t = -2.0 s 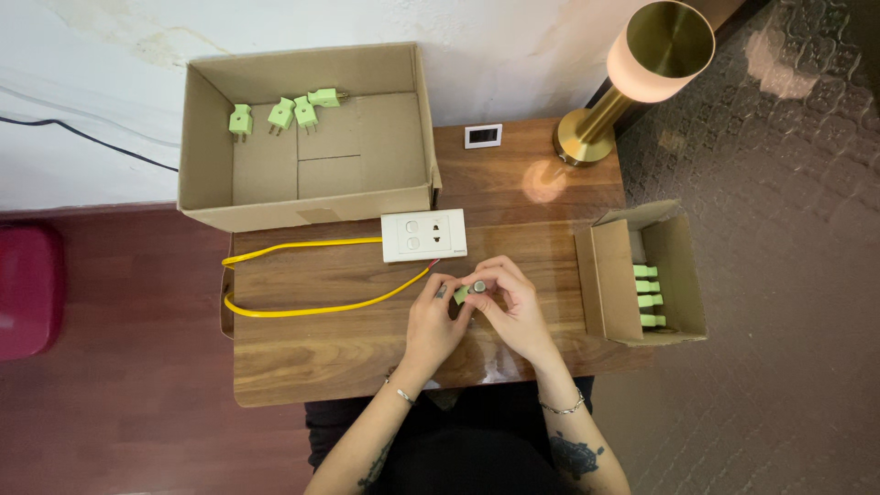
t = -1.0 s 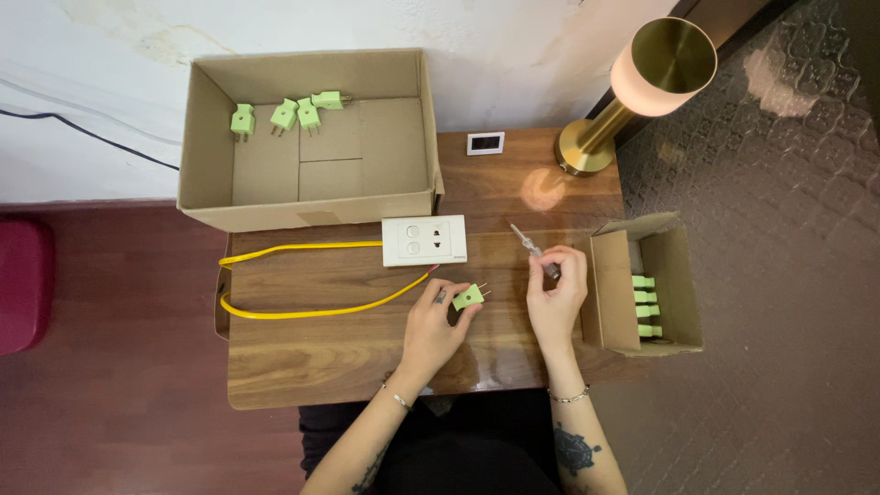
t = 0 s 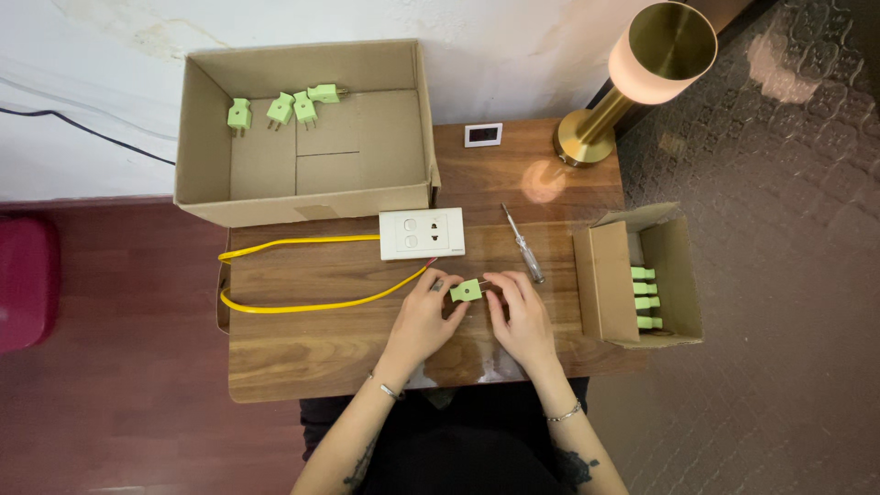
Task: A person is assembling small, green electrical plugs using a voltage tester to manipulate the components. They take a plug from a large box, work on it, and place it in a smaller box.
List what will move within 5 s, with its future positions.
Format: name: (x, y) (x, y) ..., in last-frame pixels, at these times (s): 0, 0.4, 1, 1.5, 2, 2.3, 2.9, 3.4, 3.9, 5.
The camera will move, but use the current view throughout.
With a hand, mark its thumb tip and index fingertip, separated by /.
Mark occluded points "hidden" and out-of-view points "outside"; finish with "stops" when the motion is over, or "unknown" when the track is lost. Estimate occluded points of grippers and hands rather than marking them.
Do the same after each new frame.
green plug cover half: (466, 290) (467, 297) (465, 305) (471, 294) (481, 280) (477, 281) (476, 281) (483, 275) stops
metal plug pin: (484, 282) (486, 291) hidden hidden (485, 301) stops
metal plug pin: (485, 290) (486, 300) hidden hidden (485, 310) stops
right hand: (489, 294)/(484, 277) (499, 290)/(484, 279) (472, 317)/(472, 295) (476, 307)/(479, 286) (490, 285)/(488, 276) (489, 288)/(483, 284) (490, 288)/(477, 280) (497, 284)/(487, 277) (495, 286)/(489, 278) (492, 298)/(491, 301)

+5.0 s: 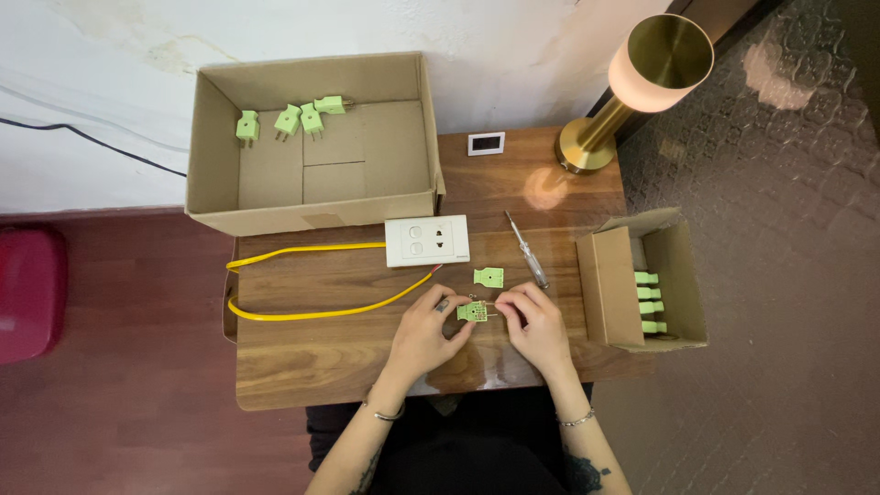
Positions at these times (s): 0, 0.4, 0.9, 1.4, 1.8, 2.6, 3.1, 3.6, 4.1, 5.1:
metal plug pin: (491, 315) (492, 314) (492, 314) (491, 314) (491, 312) (491, 296) stops
left hand: (469, 326)/(470, 304) (469, 326)/(469, 304) (469, 326)/(469, 304) (469, 326)/(469, 304) (469, 327)/(470, 304) (473, 328)/(469, 299) (427, 285)/(428, 274) (440, 305)/(441, 304) (446, 314)/(455, 315) (448, 311)/(456, 312)
right hand: (497, 303)/(497, 306) (504, 295)/(504, 297) (504, 297)/(501, 296) (491, 319)/(491, 316) (496, 317)/(496, 315) (496, 305)/(495, 300) (482, 321)/(481, 302) (482, 319)/(481, 302) stops

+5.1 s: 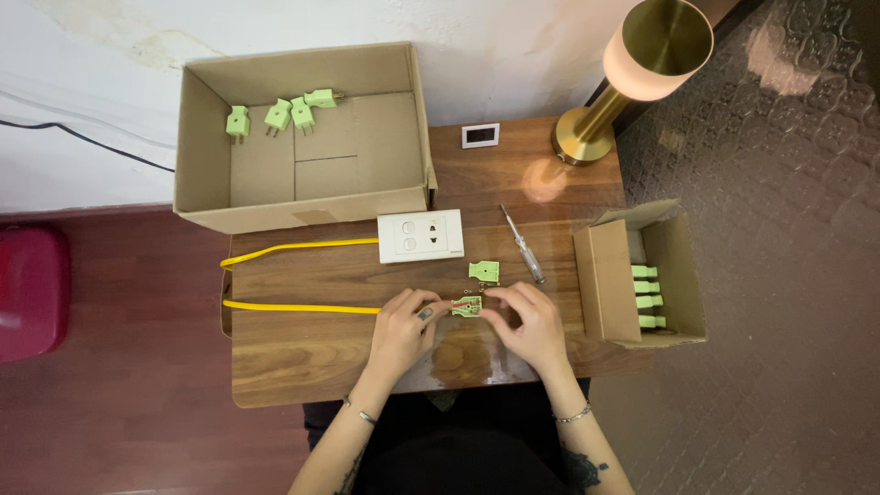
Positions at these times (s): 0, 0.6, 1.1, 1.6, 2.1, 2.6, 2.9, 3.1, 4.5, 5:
metal plug pin: (487, 283) (487, 283) (487, 283) (487, 283) (487, 283) (486, 283) (485, 285) (486, 286) (476, 302) (478, 300)
metal plug pin: (485, 289) (486, 291) (486, 297) (479, 311) (483, 308) (485, 310) (486, 309) (485, 310) hidden hidden
right hand: (481, 311)/(483, 296) (493, 294)/(491, 293) (495, 300)/(495, 300) (488, 311)/(484, 314) (488, 311)/(481, 306) (495, 292)/(490, 289) (495, 290)/(493, 287) (496, 291)/(494, 290) (477, 309)/(478, 306) (478, 311)/(478, 304)

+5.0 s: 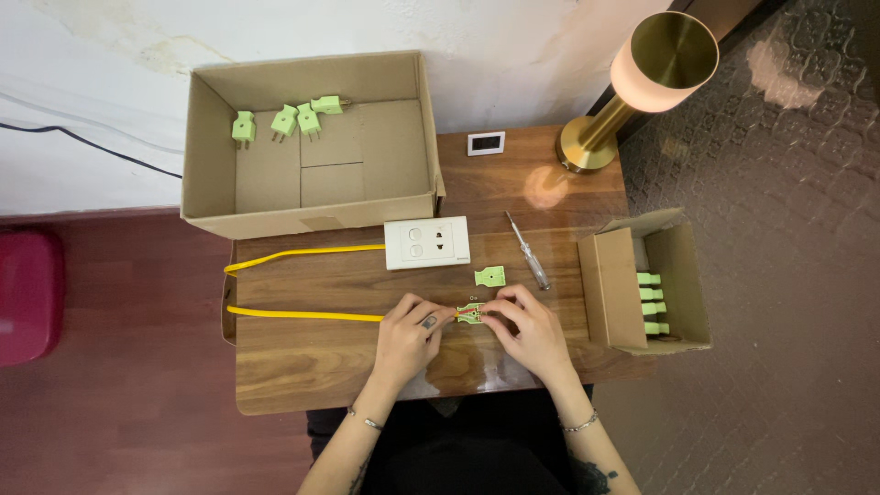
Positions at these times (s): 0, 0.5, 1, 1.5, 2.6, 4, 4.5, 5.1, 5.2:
green plug cover half: (491, 276) (489, 276) (496, 284) (493, 286) (474, 318) stops
left hand: (444, 313)/(456, 314) (447, 313)/(454, 314) (447, 316)/(454, 316) (448, 317)/(455, 317) (450, 318)/(454, 319) (471, 323)/(476, 322) (475, 328)/(472, 327) (471, 298)/(470, 297) (471, 300)/(471, 298)
right hand: (484, 318)/(484, 311) (491, 289)/(488, 274) (505, 287)/(501, 278) (493, 297)/(498, 276) (475, 330)/(474, 307) (487, 323)/(490, 322) (483, 323)/(483, 308) stops

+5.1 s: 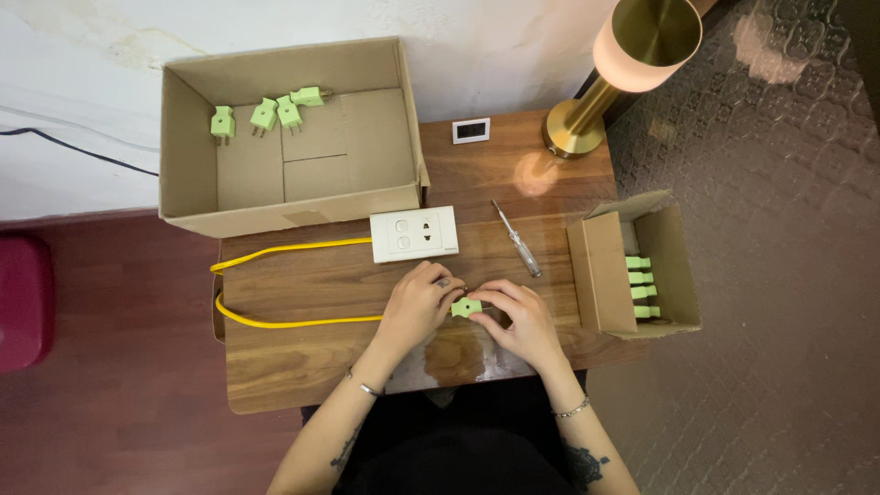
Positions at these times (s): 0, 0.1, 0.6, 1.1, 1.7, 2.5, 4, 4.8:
green plug base half: (466, 308) (466, 308) (467, 308) (472, 307) (471, 307) (467, 307) (455, 274) (458, 271)
green plug cover half: (466, 307) (466, 307) (467, 306) (473, 305) (472, 305) (467, 304) (455, 272) (458, 271)
left hand: (459, 289)/(459, 287) (460, 290)/(460, 289) (450, 294)/(449, 290) (463, 311)/(465, 307) (462, 316)/(464, 307) (454, 316)/(457, 315) (452, 286)/(451, 276) (456, 287)/(456, 275)
right hand: (470, 315)/(470, 299) (470, 315)/(469, 299) (469, 315)/(470, 299) (471, 313)/(471, 298) (470, 313)/(471, 299) (470, 315)/(469, 297) (476, 287)/(473, 283) (465, 281)/(461, 280)

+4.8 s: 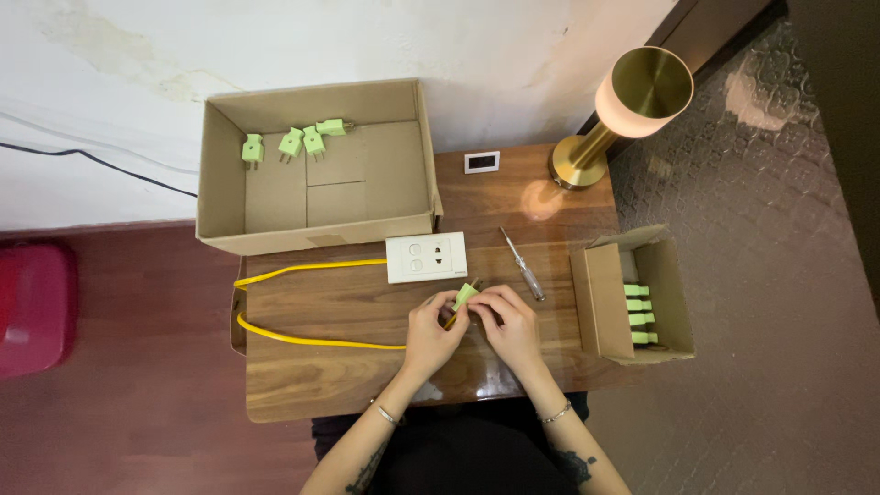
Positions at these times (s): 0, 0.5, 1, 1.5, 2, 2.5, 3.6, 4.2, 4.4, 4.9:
clear voltage tester screwdriver: (521, 264) (521, 264) (521, 265) (521, 290) (503, 321) stops
right hand: (473, 304)/(470, 304) (470, 303)/(472, 301) (523, 281)/(533, 276) (524, 302)/(533, 298) (516, 335)/(509, 326) (517, 334)/(501, 323) (506, 328)/(504, 306) stops

